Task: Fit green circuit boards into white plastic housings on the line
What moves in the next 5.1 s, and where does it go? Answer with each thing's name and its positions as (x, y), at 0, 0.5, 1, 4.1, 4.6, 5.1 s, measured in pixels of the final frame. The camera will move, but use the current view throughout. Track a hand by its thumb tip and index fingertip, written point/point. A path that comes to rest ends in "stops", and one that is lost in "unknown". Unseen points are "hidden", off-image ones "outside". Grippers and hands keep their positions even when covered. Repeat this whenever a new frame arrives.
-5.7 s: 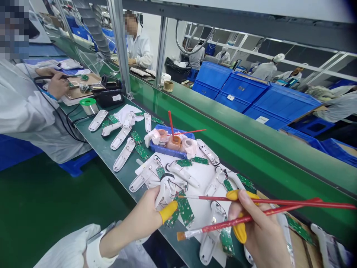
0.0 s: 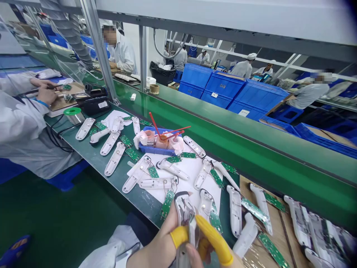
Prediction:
pair of red brushes: (173, 135) (173, 135) (173, 135) (172, 131) (184, 119) (227, 130)
white plastic housing: (184, 223) (188, 219) (201, 233) (283, 164) stops
green circuit board: hidden (191, 229) (197, 237) (285, 163) stops
white plastic housing: (245, 235) (245, 235) (245, 235) hidden hidden (143, 195)
green circuit board: (273, 250) (273, 250) (273, 250) hidden hidden (167, 199)
left hand: (193, 223)/(190, 192) (179, 206)/(188, 196) (194, 199)/(205, 206) unknown

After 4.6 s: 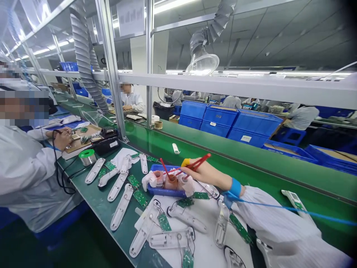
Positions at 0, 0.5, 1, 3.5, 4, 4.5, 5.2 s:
pair of red brushes: (192, 165) (235, 177) (278, 255) (185, 173) (189, 189) stops
white plastic housing: hidden (156, 264) (173, 249) (148, 247) outside outside outside
green circuit board: hidden outside (197, 261) (176, 257) outside outside outside
right hand: (181, 168)/(184, 173) (213, 172)/(210, 177) (252, 234)/(255, 267) (176, 179)/(178, 181) (209, 233)/(199, 255) outside outside

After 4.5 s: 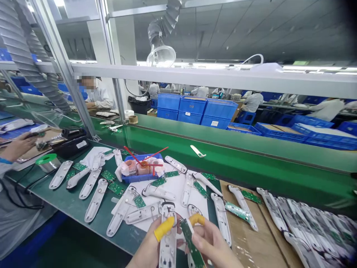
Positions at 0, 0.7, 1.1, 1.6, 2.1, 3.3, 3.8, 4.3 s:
white plastic housing: (167, 238) (173, 243) (174, 241) (170, 232) (177, 238) (173, 244) (172, 248) (174, 250)
green circuit board: (192, 244) (200, 233) (190, 220) (195, 209) (196, 212) (198, 218) (203, 255) hidden
left hand: (169, 215)/(177, 216) (172, 212)/(177, 207) (169, 207)/(178, 202) (175, 211)/(170, 202) (180, 223)/(180, 210) (173, 226)/(165, 213) (173, 247)/(171, 219) (172, 247)/(175, 223)
right hand: (191, 233)/(189, 233) (201, 215)/(192, 221) (186, 239)/(184, 231) (191, 216)/(187, 222) (186, 217)/(181, 229) (198, 253)/(188, 229) (207, 237)/(185, 236) unknown

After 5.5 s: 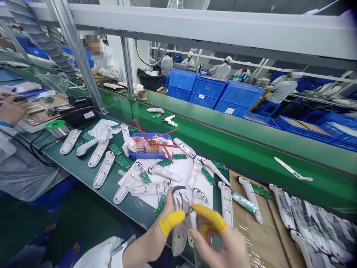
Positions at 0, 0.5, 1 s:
white plastic housing: (180, 221) (189, 220) (190, 224)
left hand: (186, 213)/(183, 184) (201, 228)/(188, 189) (185, 221)/(190, 198)

